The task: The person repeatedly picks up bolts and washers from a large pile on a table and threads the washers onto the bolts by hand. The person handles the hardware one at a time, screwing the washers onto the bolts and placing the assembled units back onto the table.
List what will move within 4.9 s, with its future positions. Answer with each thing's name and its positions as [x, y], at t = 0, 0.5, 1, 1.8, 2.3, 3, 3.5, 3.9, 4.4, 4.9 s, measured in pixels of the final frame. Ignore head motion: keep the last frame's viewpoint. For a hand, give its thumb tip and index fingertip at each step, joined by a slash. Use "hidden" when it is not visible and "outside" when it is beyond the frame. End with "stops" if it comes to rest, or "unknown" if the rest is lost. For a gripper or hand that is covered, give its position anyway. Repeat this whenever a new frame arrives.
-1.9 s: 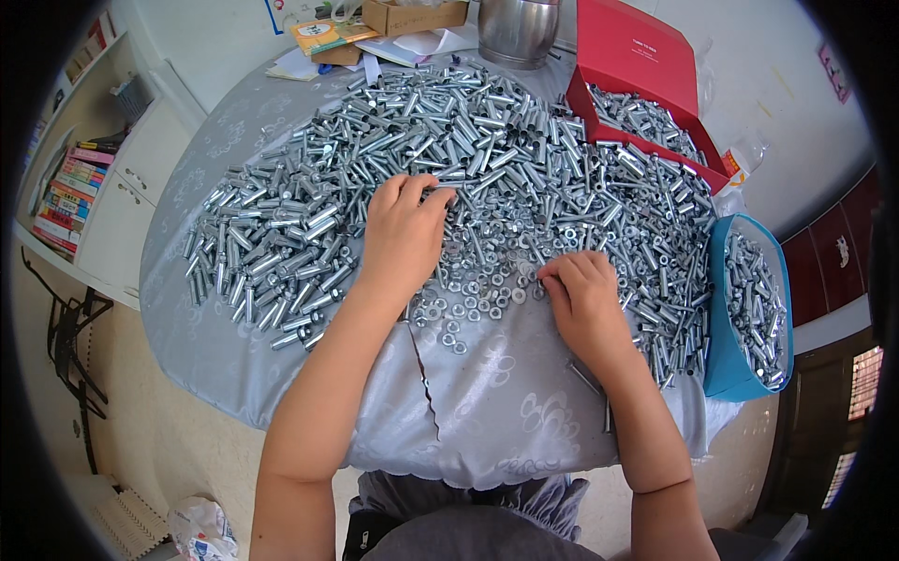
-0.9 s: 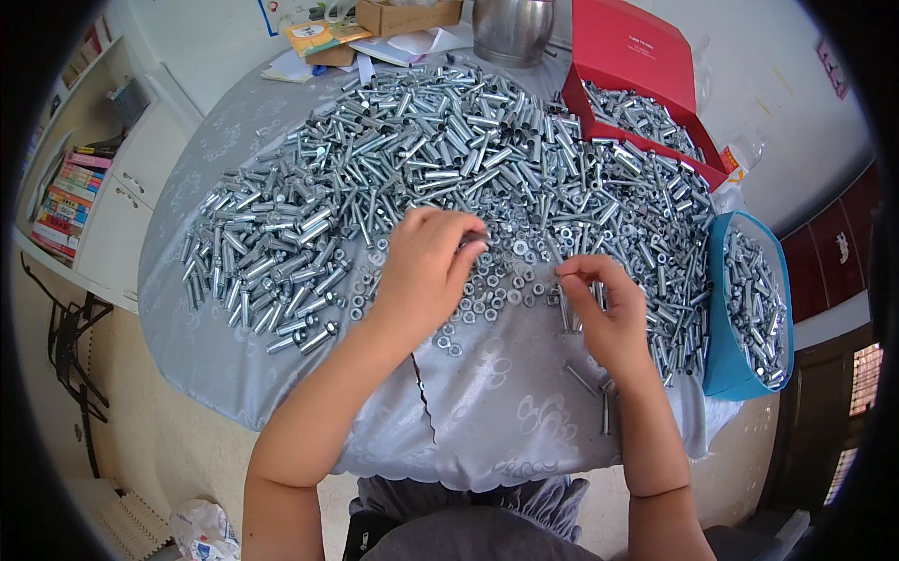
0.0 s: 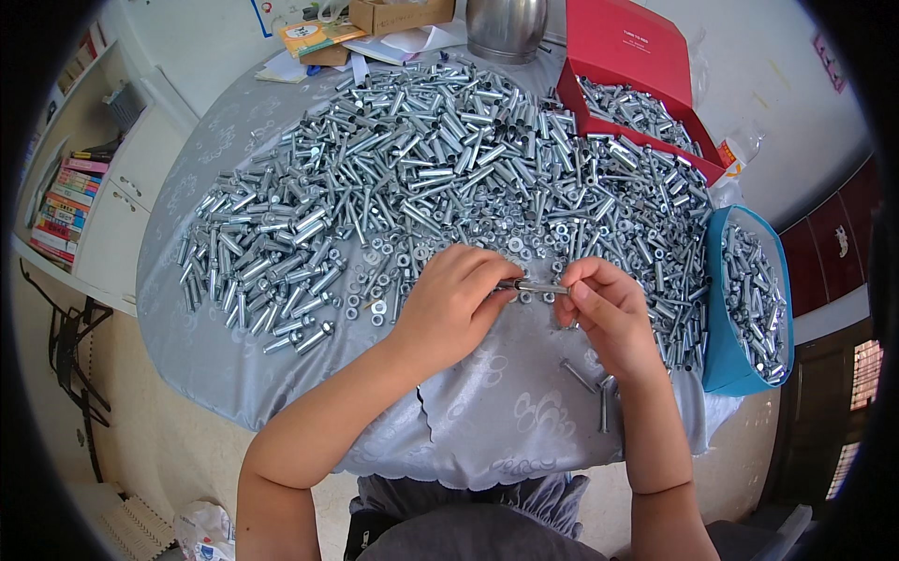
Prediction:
metal anchor sleeve: [506, 285] [506, 294] [510, 298] [481, 250] [492, 269] [503, 284] [506, 289] [536, 288] [513, 305] [462, 264]
threaded steel bolt: [542, 288] [538, 294] [535, 295] [487, 263] [499, 281] [510, 296] [515, 297] [539, 288] [518, 307] [470, 263]
flat steel washer: hidden hidden hidden [508, 293] [510, 296] [522, 316] [530, 304] [554, 287] [540, 308] [474, 261]
left hand: [504, 297]/[514, 277] [514, 305]/[522, 278] [517, 309]/[525, 261] [482, 250]/[485, 220] [474, 246]/[487, 240] [490, 264]/[496, 257] [494, 266]/[499, 261] [514, 279]/[514, 288] [490, 256]/[492, 321] [459, 231]/[441, 289]
right hand: [577, 285]/[565, 283] [564, 294]/[557, 284] [561, 295]/[553, 283] [552, 289]/[551, 278] [528, 305]/[520, 288] [526, 323]/[533, 313] [531, 315]/[546, 298] [555, 294]/[561, 281] [543, 315]/[547, 302] [549, 299]/[552, 276]

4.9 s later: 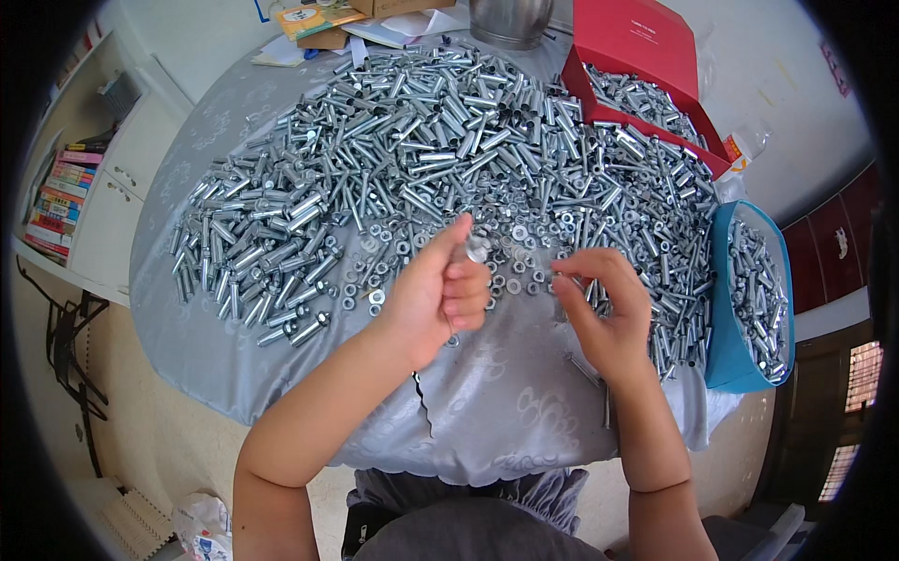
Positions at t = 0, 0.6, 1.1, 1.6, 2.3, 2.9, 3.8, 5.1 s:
metal anchor sleeve: [465, 252] [440, 229] [441, 226] [485, 259] [519, 302] [517, 304] [465, 254] [469, 258]
threaded steel bolt: [473, 251] [450, 223] [452, 218] [498, 258] [529, 304] [526, 308] [478, 253] [480, 257]
flat steel washer: [478, 250] [451, 221] [453, 218] [496, 259] [531, 308] [530, 309] [480, 253] [482, 257]
small spring washer: hidden hidden [512, 244] [546, 272] [546, 308] [542, 313] [484, 253] hidden
left hand: [462, 217]/[443, 278] [441, 204]/[422, 257] [447, 199]/[425, 254] [491, 233]/[462, 281] [523, 263]/[492, 308] [519, 268]/[501, 311] [468, 226]/[444, 278] [470, 237]/[448, 283]
right hand: [555, 290]/[560, 267] [540, 283]/[521, 247] [531, 252]/[522, 239] [549, 273]/[545, 272] [557, 299]/[554, 303] [548, 312]/[552, 307] [554, 291]/[557, 274] [536, 312]/[538, 291]

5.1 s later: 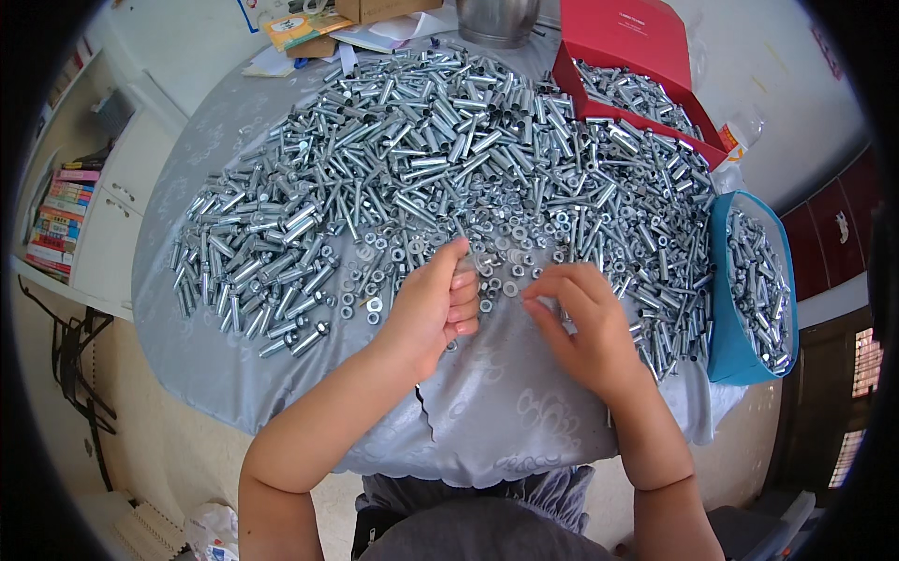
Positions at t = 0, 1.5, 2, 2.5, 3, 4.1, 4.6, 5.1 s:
metal anchor sleeve: [465, 262] [492, 285] [502, 295] [514, 309] [520, 319] stops
threaded steel bolt: [476, 261] [504, 287] [513, 299] [520, 312] [527, 322] stops
flat steel washer: [478, 261] [506, 287] [516, 299] [527, 315] [534, 326] stops
small spring washer: hidden [511, 288] [520, 300] hidden hidden hidden hidden [539, 326]
steel hex nut: [527, 296] [519, 290] [532, 303] [535, 316] [544, 331] stops
left hand: [465, 242]/[444, 288] [485, 246]/[463, 293] [496, 256]/[484, 301] [508, 274]/[506, 302] [514, 285]/[514, 304] stops
right hand: [534, 314]/[535, 293] [529, 313]/[543, 281] [526, 319]/[541, 289] [531, 325]/[540, 325] [528, 337]/[535, 339] [526, 337]/[525, 332] [525, 343]/[520, 335] [522, 339]/[524, 328]

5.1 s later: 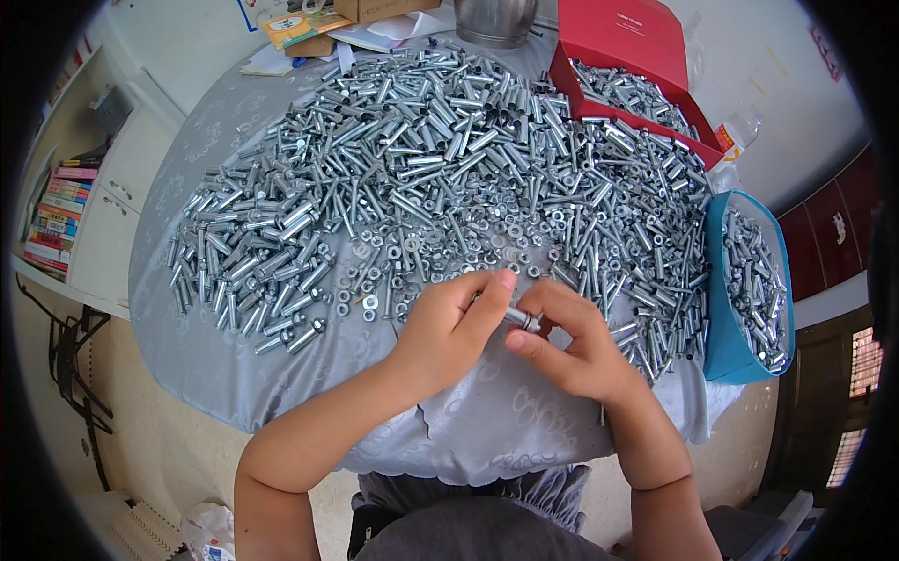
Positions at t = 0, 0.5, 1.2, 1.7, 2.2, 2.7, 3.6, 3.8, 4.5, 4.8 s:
metal anchor sleeve: [515, 316] [520, 321] [517, 317] [522, 328] [520, 323] [526, 340] [522, 326] [517, 319] hidden hidden
threaded steel bolt: [523, 318] [525, 323] [520, 318] [529, 330] [528, 326] [531, 341] [528, 326] [525, 320] hidden hidden
flat steel washer: [530, 323] [532, 326] [535, 329] [538, 331] [534, 329] [538, 341] [535, 327] [533, 323] hidden hidden
small spring washer: [534, 324] hidden hidden hidden [538, 330] [542, 343] hidden hidden hidden hidden
steel hex nut: [538, 325] [538, 329] [541, 331] [543, 332] [543, 332] [547, 344] [542, 328] [541, 326] hidden hidden
left hand: [506, 281]/[508, 302] [512, 281]/[508, 310] [514, 288]/[498, 313] [523, 308]/[489, 322] [516, 292]/[488, 325] [527, 329]/[496, 333] [518, 289]/[485, 330] [510, 280]/[486, 328] [248, 157]/[263, 188] [429, 205]/[429, 202]
right hand: [517, 336]/[519, 326] [523, 328]/[521, 323] [521, 324]/[529, 333] [515, 343]/[533, 342] [513, 342]/[524, 320] [517, 362]/[530, 334] [525, 342]/[537, 335] [527, 336]/[530, 336] [597, 249]/[576, 274] [550, 275]/[548, 286]

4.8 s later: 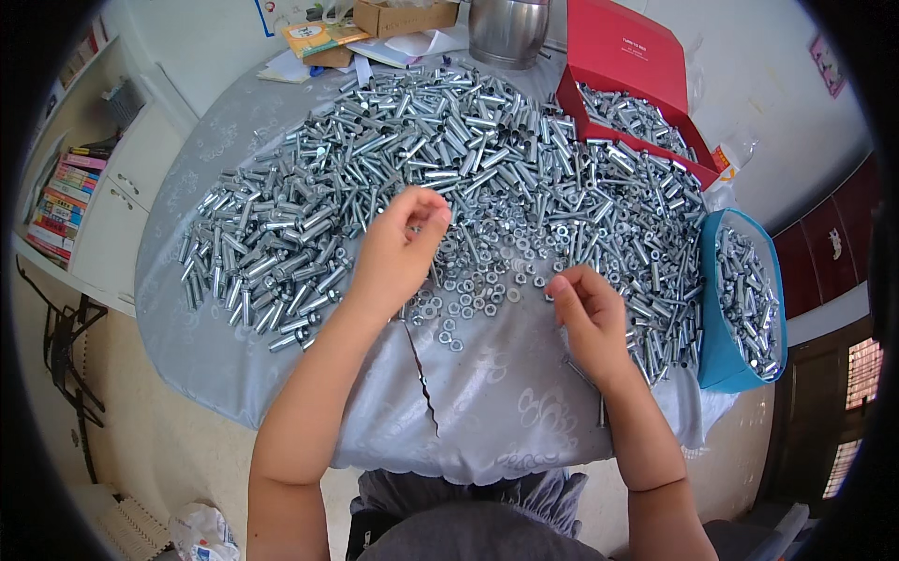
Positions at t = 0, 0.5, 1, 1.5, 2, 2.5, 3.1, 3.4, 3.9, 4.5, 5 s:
threaded steel bolt: hidden hidden hidden hidden [472, 212] [503, 256] [508, 281] [521, 303] [493, 291] hidden hidden
metal anchor sleeve: hidden hidden hidden hidden [519, 179] [536, 269] [533, 283] [519, 303] [482, 292] hidden hidden
left hand: [445, 216]/[444, 212] [427, 230]/[438, 220] [433, 229]/[439, 220] [448, 227]/[452, 214] [461, 220]/[468, 209] [493, 247]/[504, 251] [502, 267]/[509, 275] [511, 273]/[514, 279] [515, 277]/[517, 283] [489, 259]/[488, 271] [502, 274]/[503, 281]
right hand: [554, 283]/[552, 294] [559, 283]/[554, 291] [553, 236]/[558, 219] [521, 199]/[527, 175] [521, 196]/[532, 189] [547, 285]/[553, 266] [540, 297]/[543, 280] [520, 316]/[522, 295] [548, 292]/[546, 273] [531, 306]/[522, 285] [535, 296]/[537, 286]

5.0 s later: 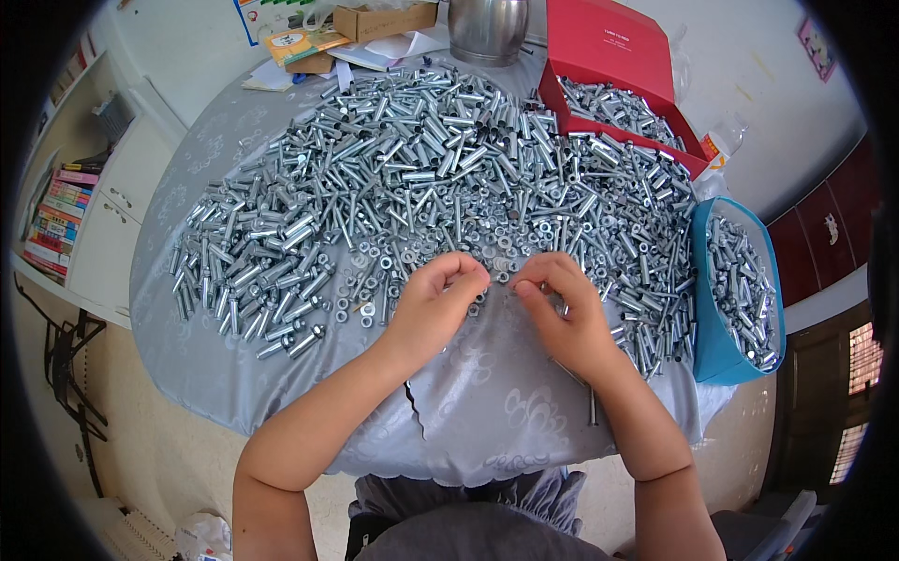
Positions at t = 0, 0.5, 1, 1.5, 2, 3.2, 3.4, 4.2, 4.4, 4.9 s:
threaded steel bolt: hidden hidden [490, 304] [491, 296] [464, 275] [443, 268] [441, 268] [423, 248] stops
metal anchor sleeve: hidden hidden [477, 302] [474, 298] [454, 278] [437, 271] [436, 270] [419, 250] stops
flat steel washer: [513, 288] [512, 304] [510, 304] [507, 295] [486, 274] hidden hidden hidden hidden hidden
left hand: [483, 274]/[485, 281] [499, 300]/[497, 308] [521, 316]/[510, 292] [520, 314]/[516, 286] [491, 279]/[485, 271] [472, 261]/[472, 264] [471, 259]/[470, 262] [453, 233]/[455, 238] stops
right hand: [518, 296]/[521, 286] [520, 300]/[518, 298] [520, 301]/[515, 299] [533, 293]/[518, 293] [555, 266]/[544, 265] [546, 292]/[546, 283] [544, 293]/[544, 281] [519, 285]/[503, 251] [520, 260]/[505, 230] [508, 230]/[501, 212]

